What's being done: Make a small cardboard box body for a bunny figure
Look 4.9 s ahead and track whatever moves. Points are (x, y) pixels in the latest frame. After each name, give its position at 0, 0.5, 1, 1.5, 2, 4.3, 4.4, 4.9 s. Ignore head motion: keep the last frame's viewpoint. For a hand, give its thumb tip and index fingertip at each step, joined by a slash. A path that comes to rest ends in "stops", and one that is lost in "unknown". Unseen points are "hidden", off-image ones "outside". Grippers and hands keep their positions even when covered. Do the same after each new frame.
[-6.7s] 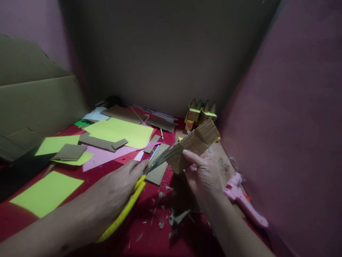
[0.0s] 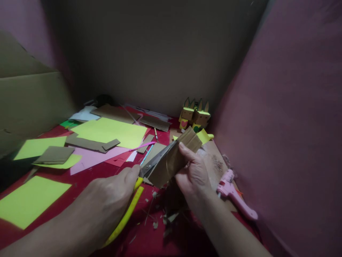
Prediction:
creased flat cardboard strip: (174, 158) (173, 158) (185, 151) (177, 158) (175, 159) (172, 143) (166, 133) (161, 139)
U-folded corrugated cardboard piece: (173, 201) (173, 201) (173, 201) (173, 201) (173, 201) (173, 201) (173, 201) (187, 171)
red and yellow handled scissors: (139, 179) (142, 179) (144, 178) (149, 177) (148, 177) (103, 151) stops
left hand: (126, 186)/(140, 176) (132, 189)/(143, 174) (136, 190)/(147, 170) (141, 188)/(151, 165) (137, 189)/(149, 171) (167, 152)/(167, 155) (162, 144)/(161, 148) (159, 151)/(159, 129)
right hand: (180, 142)/(184, 139) (181, 141)/(182, 136) (189, 137)/(193, 133) (182, 144)/(185, 136) (181, 145)/(184, 136) unknown

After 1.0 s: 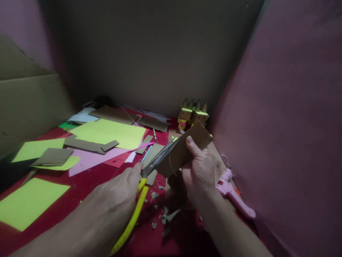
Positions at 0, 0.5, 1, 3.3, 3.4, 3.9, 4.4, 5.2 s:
creased flat cardboard strip: (183, 151) (175, 158) (174, 160) (170, 144) (164, 134) (160, 140) (153, 145) (169, 151)
U-folded corrugated cardboard piece: (173, 198) (173, 198) (173, 198) (173, 198) (173, 198) (185, 171) (173, 157) (175, 169)
red and yellow handled scissors: (143, 179) (148, 178) (147, 178) (102, 152) stops
left hand: (135, 191)/(146, 171) (140, 189)/(150, 165) (136, 189)/(148, 172) (165, 152)/(165, 155) (160, 144)/(159, 148) (157, 152)/(158, 130) (153, 148)/(151, 139) (168, 164)/(159, 166)
right hand: (186, 138)/(191, 134) (180, 144)/(183, 137) (178, 145)/(182, 137) unknown

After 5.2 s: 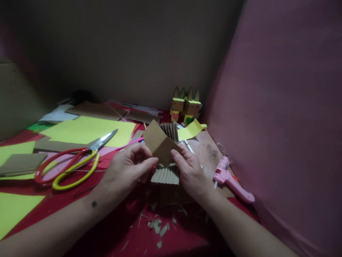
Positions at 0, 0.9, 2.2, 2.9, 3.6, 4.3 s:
creased flat cardboard strip: (160, 143) (156, 167) (162, 169) (164, 169) (168, 170) (173, 168)
U-folded corrugated cardboard piece: (168, 163) (165, 165) (166, 165) (169, 165) (171, 163) (174, 167)
left hand: (159, 158)/(150, 161) (155, 153)/(149, 164) (161, 153)/(154, 165) (166, 153)/(158, 162) (172, 153)/(161, 165) (172, 149)/(164, 142)
right hand: (171, 150)/(165, 147) (170, 168)/(166, 136) (166, 166)/(159, 147) (167, 161)/(161, 148) (169, 172)/(161, 152) (159, 192)/(163, 156)

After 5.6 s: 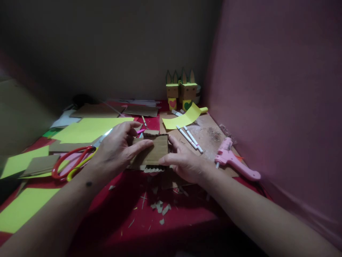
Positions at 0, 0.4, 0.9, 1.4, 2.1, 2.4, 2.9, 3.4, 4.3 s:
creased flat cardboard strip: (152, 151) (153, 153) (154, 150) (156, 153) (159, 151) (161, 149) (162, 147) (165, 145) (167, 147)
U-folded corrugated cardboard piece: (155, 166) (156, 169) (163, 165) (162, 168) (163, 168) (163, 165) (165, 163) (168, 161) (169, 159)
left hand: (152, 139)/(142, 127) (152, 140)/(144, 129) (145, 139)/(144, 146) (145, 150)/(146, 148) (150, 140)/(147, 138) (151, 139)/(148, 140) (156, 171)/(158, 126) (161, 163)/(161, 131) (166, 164)/(163, 126)
right hand: (158, 165)/(156, 138) (153, 154)/(152, 137) (159, 147)/(159, 136) (157, 151)/(156, 137) (159, 148)/(158, 139) (160, 146)/(156, 137) (162, 144)/(158, 136) (162, 144)/(161, 136) (165, 136)/(163, 138)

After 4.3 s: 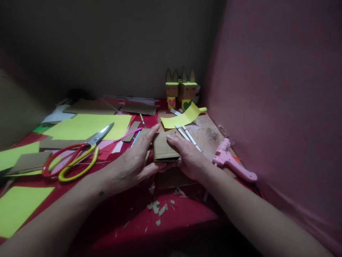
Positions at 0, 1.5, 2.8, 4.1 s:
left hand: (164, 163)/(162, 125) (173, 165)/(170, 135) (172, 158)/(168, 138) (163, 150)/(167, 137)
right hand: (164, 135)/(161, 137) (164, 137)/(164, 136) (162, 140)/(164, 141) (158, 143)/(161, 140)

